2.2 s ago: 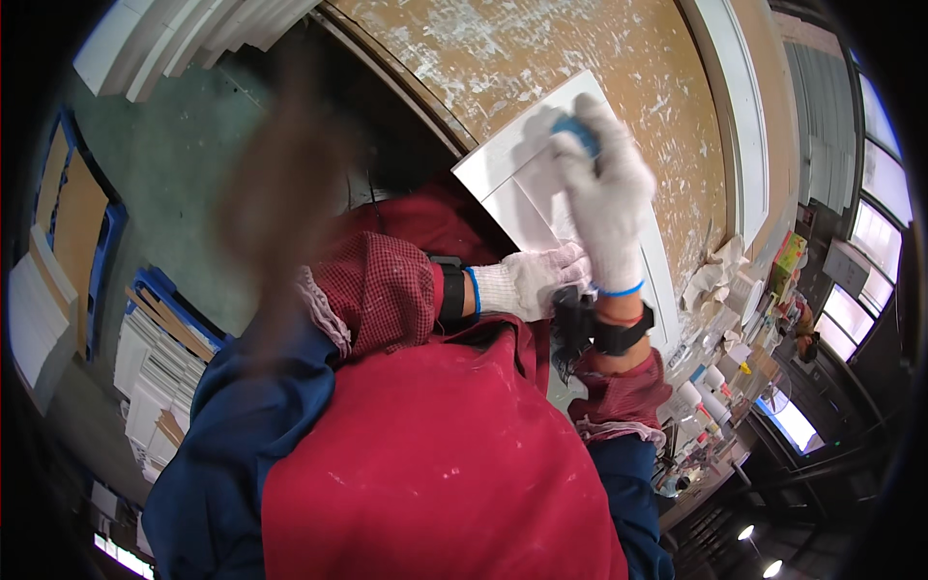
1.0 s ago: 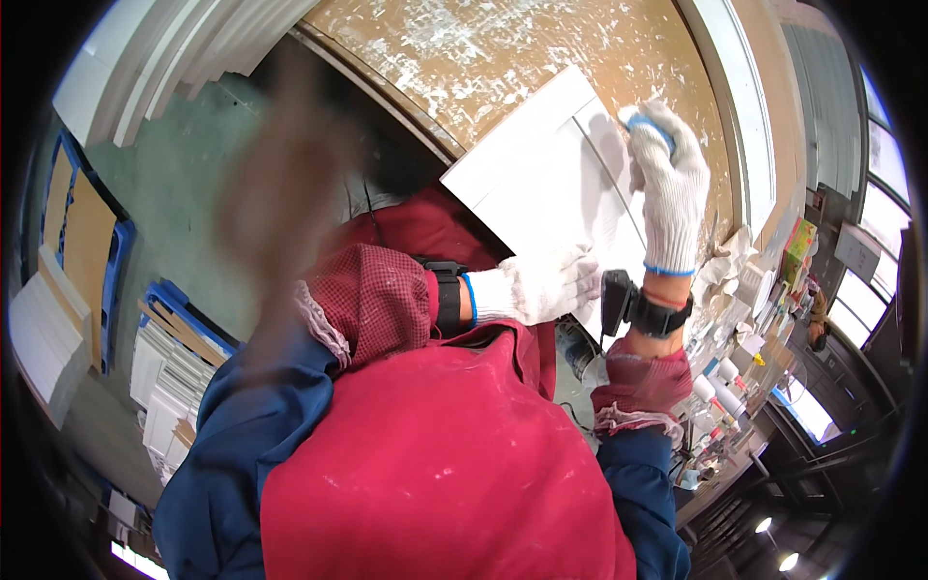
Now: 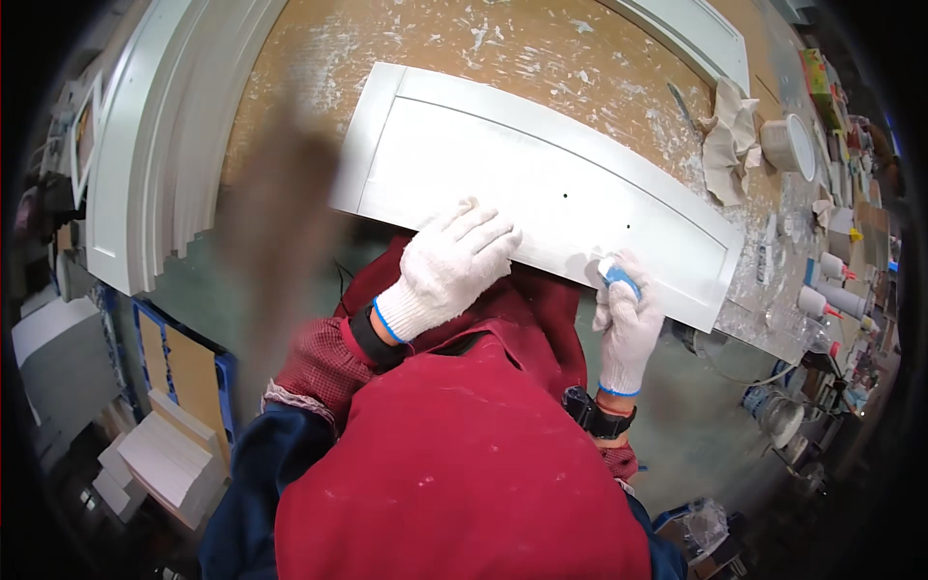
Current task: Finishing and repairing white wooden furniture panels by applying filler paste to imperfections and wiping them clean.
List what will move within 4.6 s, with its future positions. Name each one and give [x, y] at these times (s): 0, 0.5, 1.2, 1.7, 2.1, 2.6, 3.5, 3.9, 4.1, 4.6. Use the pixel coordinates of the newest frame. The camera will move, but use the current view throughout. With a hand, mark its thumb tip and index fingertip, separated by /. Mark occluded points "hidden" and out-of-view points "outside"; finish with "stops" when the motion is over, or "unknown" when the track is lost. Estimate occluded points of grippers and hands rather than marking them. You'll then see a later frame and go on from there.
small blue and white filler applicator: [618, 277] [614, 283] [648, 255] [490, 135] [419, 105] [422, 97] [468, 112] [528, 134] [613, 203] [663, 304]
white wooden panel with two holes: [544, 188] [554, 202] [558, 198] [558, 198] [558, 198] [558, 198] [558, 198] [558, 198] [558, 198] [561, 204]
left hand: [496, 262]/[513, 236] [506, 287]/[519, 266] [492, 266]/[505, 228] [488, 254]/[493, 219] [488, 246]/[491, 222] [485, 248]/[488, 220] [488, 238]/[487, 221] [484, 253]/[490, 216] [477, 258]/[487, 218] [423, 271]/[424, 252]
right hand: [612, 282]/[616, 258] [607, 289]/[615, 264] [636, 264]/[649, 240] [481, 148]/[492, 103] [413, 118]/[412, 81] [415, 107]/[421, 70] [458, 120]/[467, 86] [516, 144]/[531, 111] [600, 209]/[624, 175] [655, 309]/[670, 285]

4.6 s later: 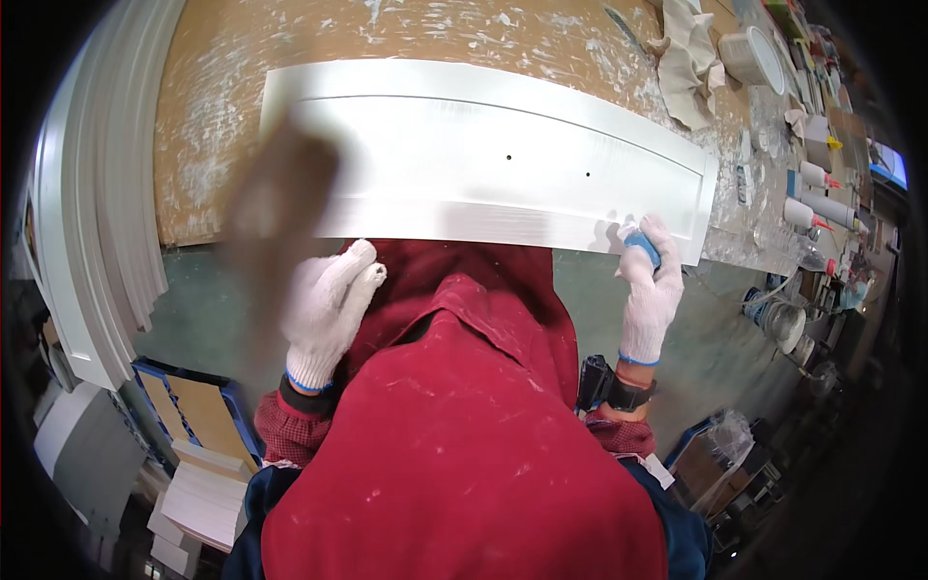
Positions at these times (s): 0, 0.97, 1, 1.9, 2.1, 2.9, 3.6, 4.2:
small blue and white filler applicator: [641, 245] [573, 231] [567, 231] [712, 210] [711, 193] [695, 173] stops
white wooden panel with two holes: [510, 157] [507, 179] [511, 179] [515, 165] [513, 161] [493, 154] [501, 153] [501, 153]
left hand: [373, 274]/[369, 256] [429, 264]/[416, 259] [435, 262]/[423, 252] [511, 240]/[555, 202] [508, 239]/[551, 205] [559, 239]/[594, 211] [559, 249]/[595, 214] [565, 248]/[596, 220]
right hand: [633, 252]/[645, 222] [566, 247]/[577, 209] [560, 248]/[570, 207] [704, 208]/[716, 195] [704, 192]/[711, 176] [687, 170]/[694, 156] [687, 179]/[694, 165] [682, 179]/[694, 165]

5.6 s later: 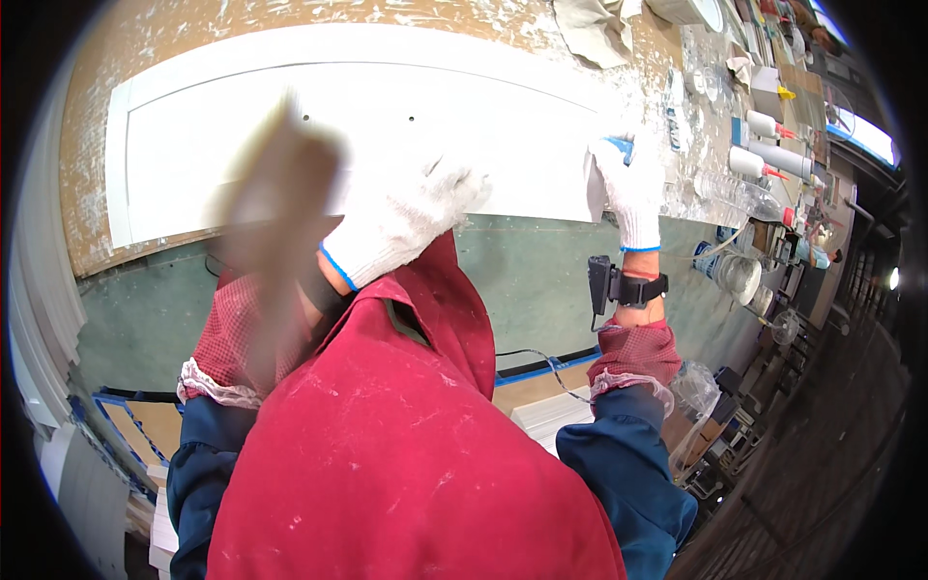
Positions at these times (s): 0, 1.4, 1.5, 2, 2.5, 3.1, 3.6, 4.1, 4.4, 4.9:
small blue and white filler applicator: [618, 146] [632, 131] [635, 157] [611, 198] [588, 234] [446, 192] [393, 97] [472, 74] [478, 67] [482, 69]
off-white wiping cloth: [596, 28] [596, 28] [596, 28] [596, 28] [596, 28] [596, 28] [596, 28] outside [626, 37] [601, 186]
left hand: [454, 214]/[479, 181] [451, 212]/[478, 179] [445, 212]/[472, 181] [454, 212]/[469, 175] [446, 210]/[470, 171] [430, 208]/[446, 203] [420, 124]/[418, 114] [483, 94]/[479, 64] [487, 85]/[489, 46] [489, 78]/[483, 59]
right hand: [592, 144]/[609, 134] [606, 122]/[625, 115] [608, 147]/[627, 140] [593, 192]/[607, 176] [574, 229]/[588, 212] [436, 198]/[487, 157] [497, 220]/[540, 180] outside [637, 7]/outside [610, 147]/[614, 121]

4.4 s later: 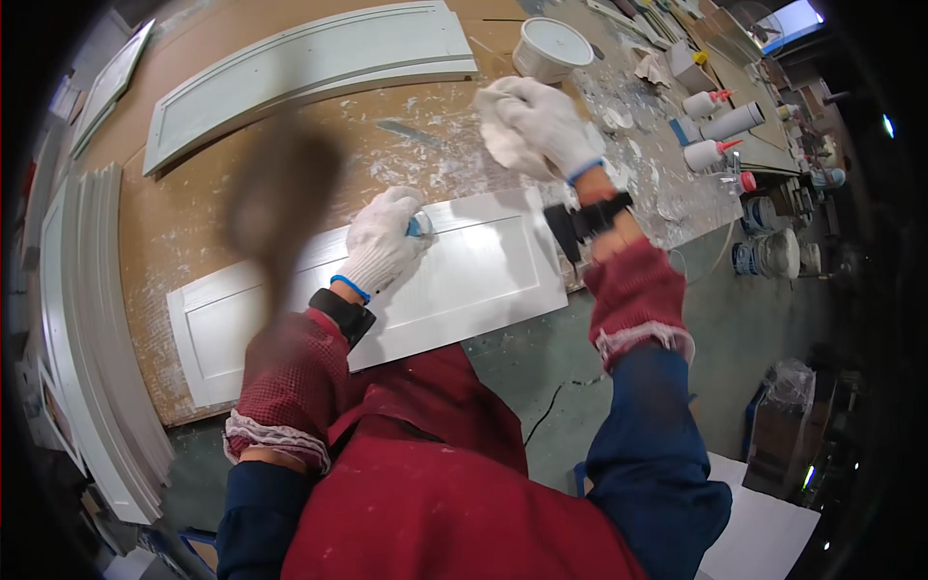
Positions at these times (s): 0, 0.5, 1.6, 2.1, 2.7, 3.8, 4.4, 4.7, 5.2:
off-white wiping cloth: [510, 133] [555, 271] [554, 254] [567, 270] [591, 366] [558, 318] [566, 334] [565, 336] [585, 334]
left hand: [428, 238]/[417, 205] [423, 234]/[413, 221] [425, 228]/[423, 210] [426, 225]/[421, 206] [426, 230]/[419, 207] [427, 233]/[421, 227] stops
right hand: [497, 104]/[495, 93] [546, 235]/[539, 211] [536, 212]/[540, 203] [548, 227]/[548, 212] [572, 334]/[568, 322] [546, 291]/[549, 278] [554, 302]/[553, 281] [551, 298]/[548, 278] [601, 281]/[599, 265]

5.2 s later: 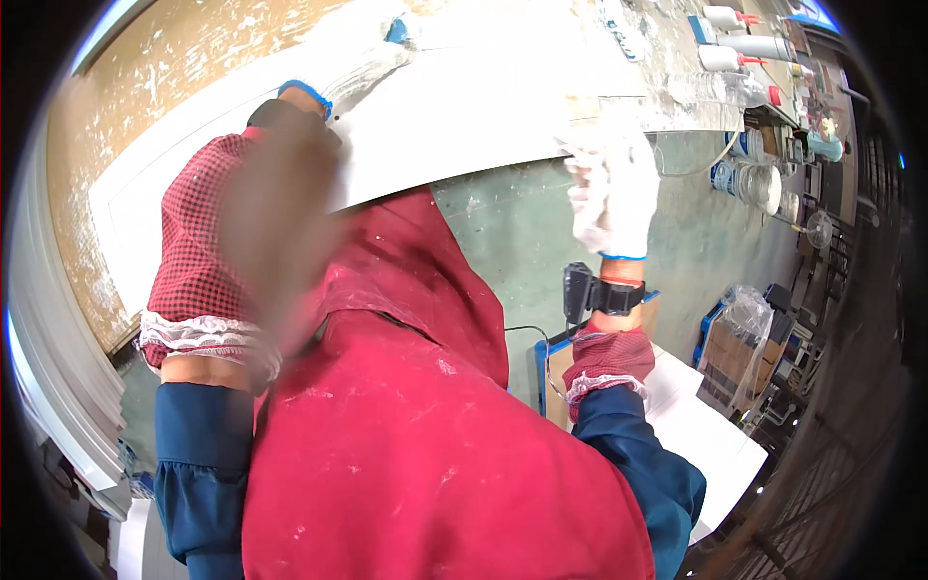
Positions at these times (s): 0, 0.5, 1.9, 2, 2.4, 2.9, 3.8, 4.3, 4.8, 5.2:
off-white wiping cloth: [590, 196] [533, 197] [569, 203] [571, 196] [561, 129] [561, 140] [488, 206] [498, 201] [501, 198] [489, 193]
right hand: [617, 139]/[613, 124] [530, 159]/[531, 132] [580, 157]/[579, 137] [568, 154]/[567, 130] [545, 115]/[538, 98] [542, 113]/[537, 87] [483, 167]/[480, 150] [495, 156]/[500, 137] [501, 151]/[505, 131] [484, 141]/[491, 120]

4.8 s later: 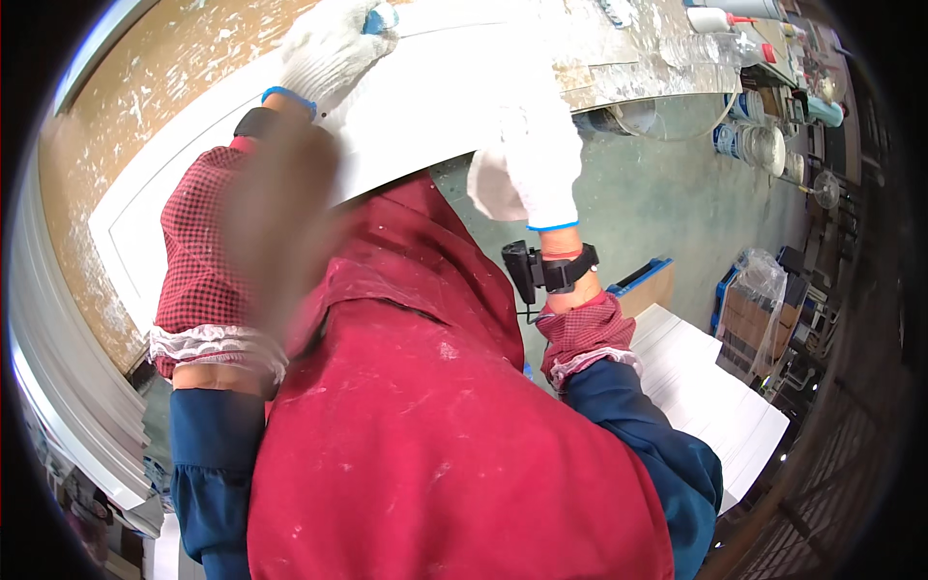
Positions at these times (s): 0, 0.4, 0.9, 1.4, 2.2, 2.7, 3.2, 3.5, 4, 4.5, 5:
off-white wiping cloth: [497, 175] [483, 172] [496, 169] [490, 177] [559, 176] [553, 149] [553, 151] [554, 153] [539, 171] [533, 169] [595, 157]
right hand: [491, 129]/[493, 108] [471, 120]/[477, 98] [490, 117]/[492, 96] [490, 127]/[489, 105] [558, 121]/[566, 96] [535, 99]/[539, 81] [535, 90]/[540, 78] [541, 92]/[546, 84] [520, 115]/[524, 97] [521, 123]/[523, 97] [604, 101]/[601, 89]

